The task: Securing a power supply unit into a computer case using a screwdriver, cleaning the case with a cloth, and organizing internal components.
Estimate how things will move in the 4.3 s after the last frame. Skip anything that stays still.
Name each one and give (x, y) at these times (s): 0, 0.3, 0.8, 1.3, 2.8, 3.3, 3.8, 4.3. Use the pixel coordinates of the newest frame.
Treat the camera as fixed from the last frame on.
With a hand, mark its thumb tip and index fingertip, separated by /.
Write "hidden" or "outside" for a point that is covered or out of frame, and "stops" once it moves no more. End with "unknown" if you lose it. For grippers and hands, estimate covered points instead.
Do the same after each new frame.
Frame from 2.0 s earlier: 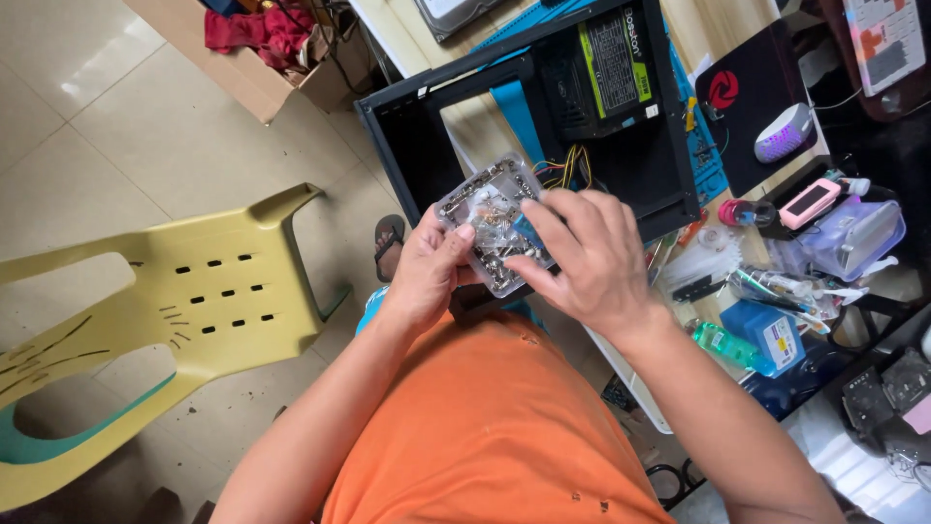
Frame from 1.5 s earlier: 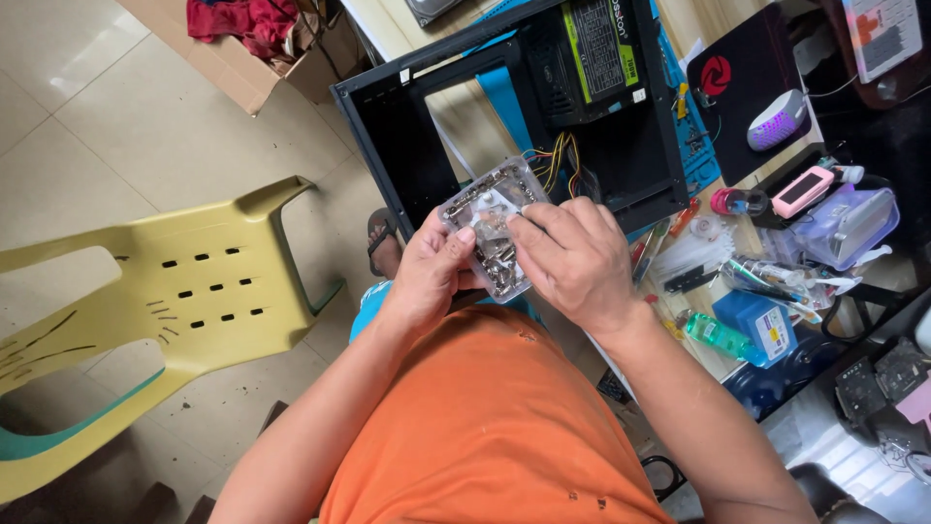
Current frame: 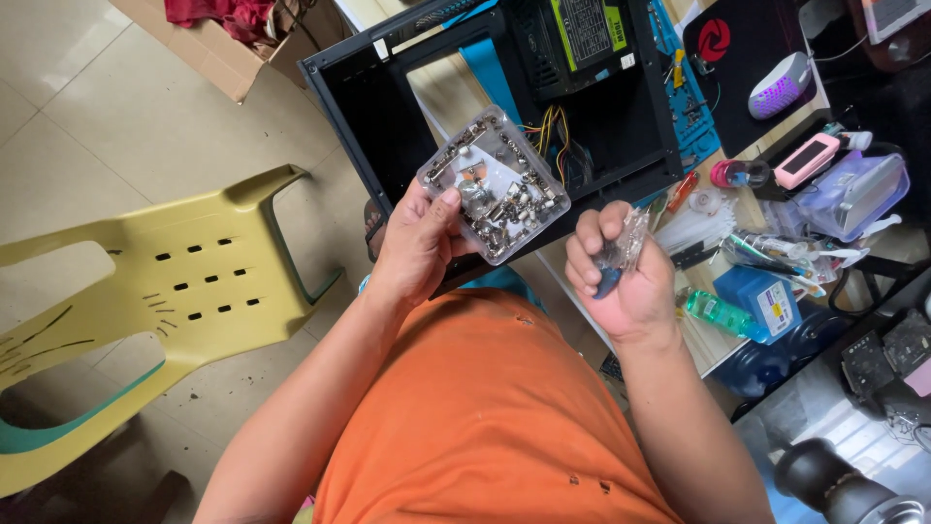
clear plastic box of screws: (493, 185) (499, 183) (504, 188) (508, 197) (515, 194) (515, 196) (528, 194) (547, 194)
small plastic bag of screws: (621, 250) (626, 235) (575, 217) (507, 183) (508, 174) (509, 175) (526, 172) (543, 172)
left hand: (461, 188)/(464, 171) (464, 190)/(466, 173) (481, 190)/(482, 172) (486, 195)/(488, 184) (492, 195)/(492, 180) (490, 199)/(491, 186) (505, 193)/(502, 192) (518, 193)/(519, 181)
right hand: (618, 226)/(610, 232) (646, 207)/(610, 216) (542, 209)/(542, 199) (518, 196)/(513, 160) (545, 213)/(548, 209) (540, 221)/(538, 215) (549, 215)/(548, 211) (558, 219)/(563, 214)

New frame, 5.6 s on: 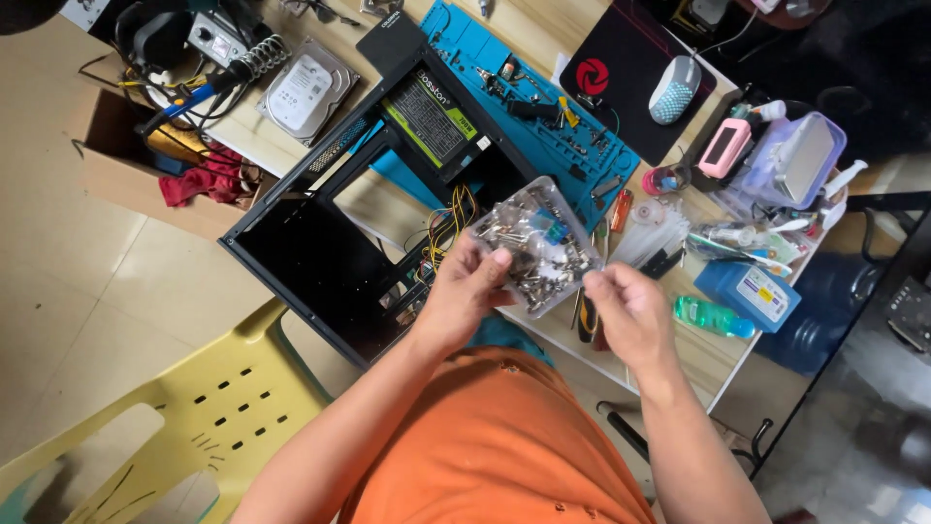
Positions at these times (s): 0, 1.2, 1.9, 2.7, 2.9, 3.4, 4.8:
clear plastic box of screws: (535, 246) (589, 41) (558, 16) hidden hidden hidden hidden
small plastic bag of screws: (524, 229) (584, 26) (553, 8) hidden hidden hidden hidden
left hand: (508, 249)/(503, 246) (548, 215)/(547, 184) (368, 429)/(365, 386) (416, 451)/(435, 434) (428, 443)/(442, 438) (382, 415)/(392, 409) (245, 252)/(220, 211)
right hand: (597, 279)/(589, 295) (637, 63)/(627, 84) (637, 92)/(630, 68) (444, 444)/(439, 408) (416, 462)/(410, 428) (361, 433)/(350, 389) (431, 348)/(425, 348)

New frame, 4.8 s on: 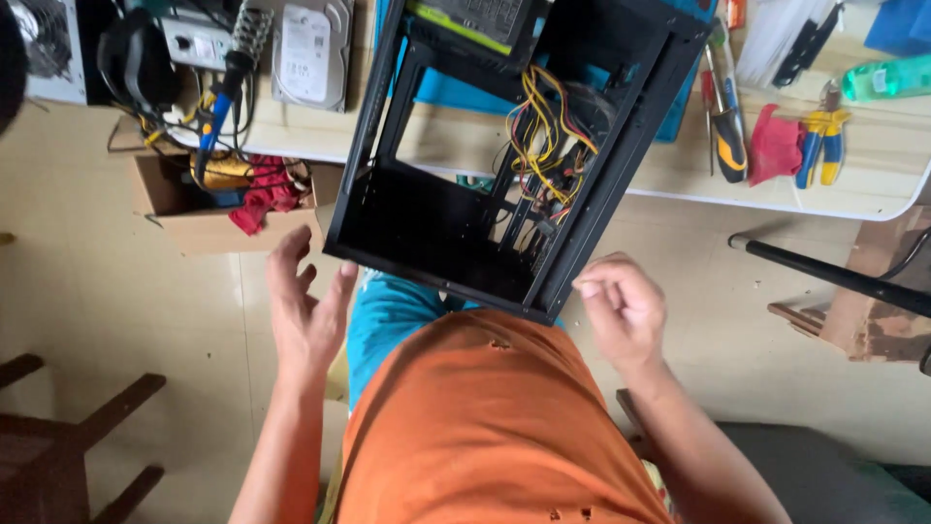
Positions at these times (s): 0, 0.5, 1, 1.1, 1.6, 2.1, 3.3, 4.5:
black open computer case: (512, 131) (512, 131) (503, 156) stops
left hand: (356, 263)/(311, 232) (368, 260)/(348, 236) (381, 275)/(358, 248) stops
right hand: (586, 277)/(578, 278) (520, 252)/(519, 253) (404, 178)/(412, 175) (405, 177)/(419, 174) (393, 192)/(412, 172) (397, 191)/(405, 174) (400, 185)/(405, 175) (405, 174)/(413, 169)

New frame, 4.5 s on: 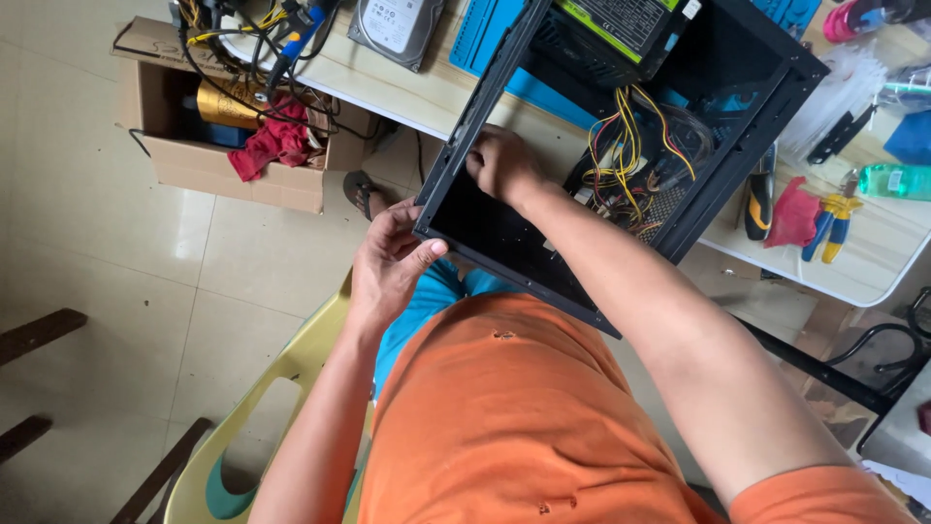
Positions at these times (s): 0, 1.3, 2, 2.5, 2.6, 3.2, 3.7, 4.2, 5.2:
right hand: (463, 153)/(469, 152) (466, 161)/(471, 151) (469, 166)/(466, 155) (464, 165)/(459, 154) (464, 165)/(458, 155) (465, 163)/(468, 160) (463, 165)/(467, 161) (463, 165)/(469, 159) (458, 154)/(455, 168)

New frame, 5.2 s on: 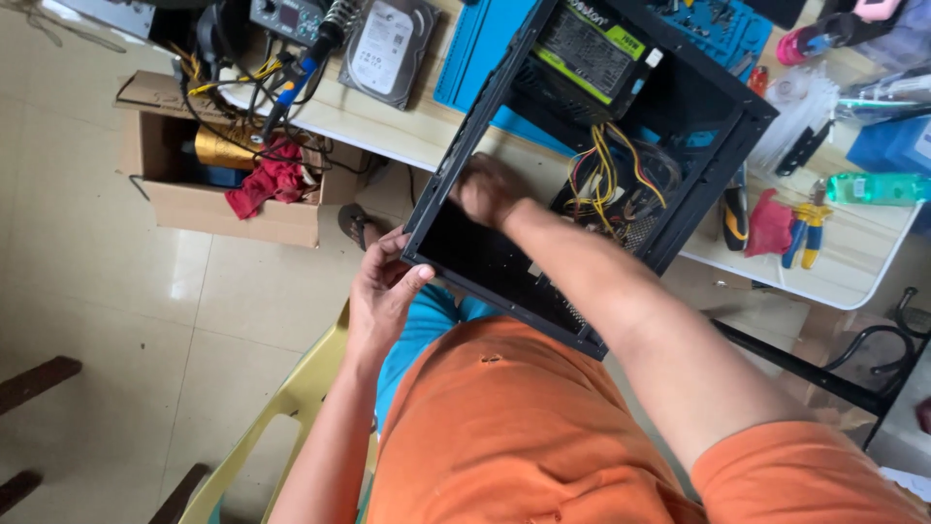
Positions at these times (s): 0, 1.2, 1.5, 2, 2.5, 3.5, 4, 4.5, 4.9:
black open computer case: (582, 175) (572, 174) (581, 176) (567, 178) (575, 183) (565, 186) (581, 183) stops
blue and yellow pliers: (806, 227) (806, 227) (806, 227) (807, 225) (799, 223) (798, 221) (906, 226) (599, 241) (516, 213)
small red cloth: (768, 224) (768, 224) (768, 224) (768, 224) (765, 246) (762, 264) stops
left hand: (435, 267)/(415, 238) (421, 268)/(404, 242) (430, 266)/(410, 237) (413, 273)/(399, 244) (422, 272)/(404, 249) (413, 272)/(394, 250) (425, 270)/(403, 242) (524, 304)/(510, 259) (490, 204)/(494, 205)
right hand: (442, 184)/(441, 196) (437, 197)/(438, 181) (508, 213)/(509, 207) (786, 242)/(810, 241) (781, 250)/(795, 240) (796, 252)/(793, 254) (856, 244)/(871, 235) (611, 283)/(604, 277) (544, 247)/(537, 230)

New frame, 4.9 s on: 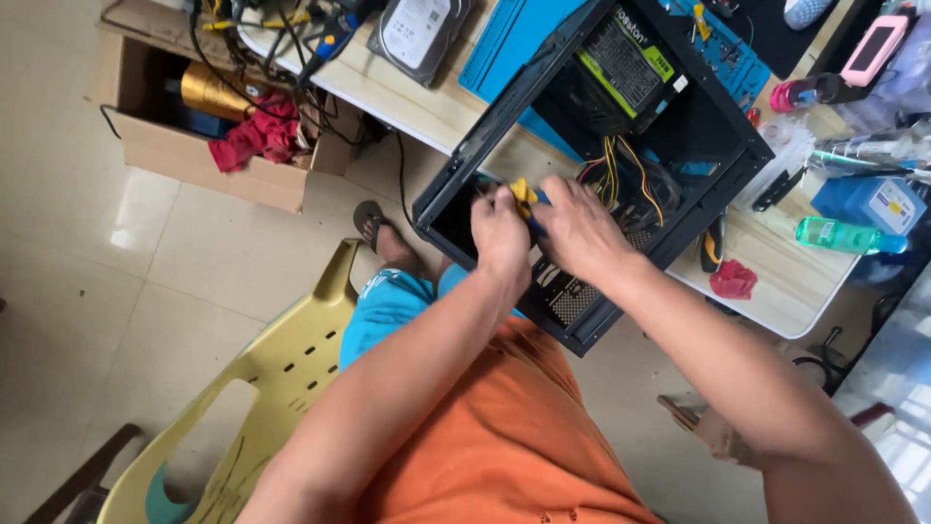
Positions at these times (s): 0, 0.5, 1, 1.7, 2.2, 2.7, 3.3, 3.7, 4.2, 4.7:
black open computer case: (594, 172) (582, 166) (581, 161) (577, 161) (581, 166) (583, 171) (575, 172) (580, 175) (577, 181) (580, 174)
blue and yellow pliers: (524, 199) (489, 166) (494, 154) (487, 158) (486, 168) (487, 167) (481, 173) (483, 172) (479, 182) (481, 171)
left hand: (500, 187)/(501, 190) (470, 167)/(467, 173) (488, 164)/(479, 172) (493, 172)/(483, 169) (497, 193)/(492, 180) (489, 191)/(486, 183) (487, 195)/(489, 188) (487, 195)/(489, 186) (493, 198)/(495, 194) (499, 199)/(496, 199)
right hand: (545, 236)/(541, 219) (506, 173)/(508, 170) (501, 150)/(498, 139) (514, 153)/(507, 153) (503, 180)/(504, 168) (498, 158)/(479, 149) (504, 186)/(499, 177) (501, 168)/(483, 154) (500, 209)/(494, 195) (508, 173)/(480, 162)

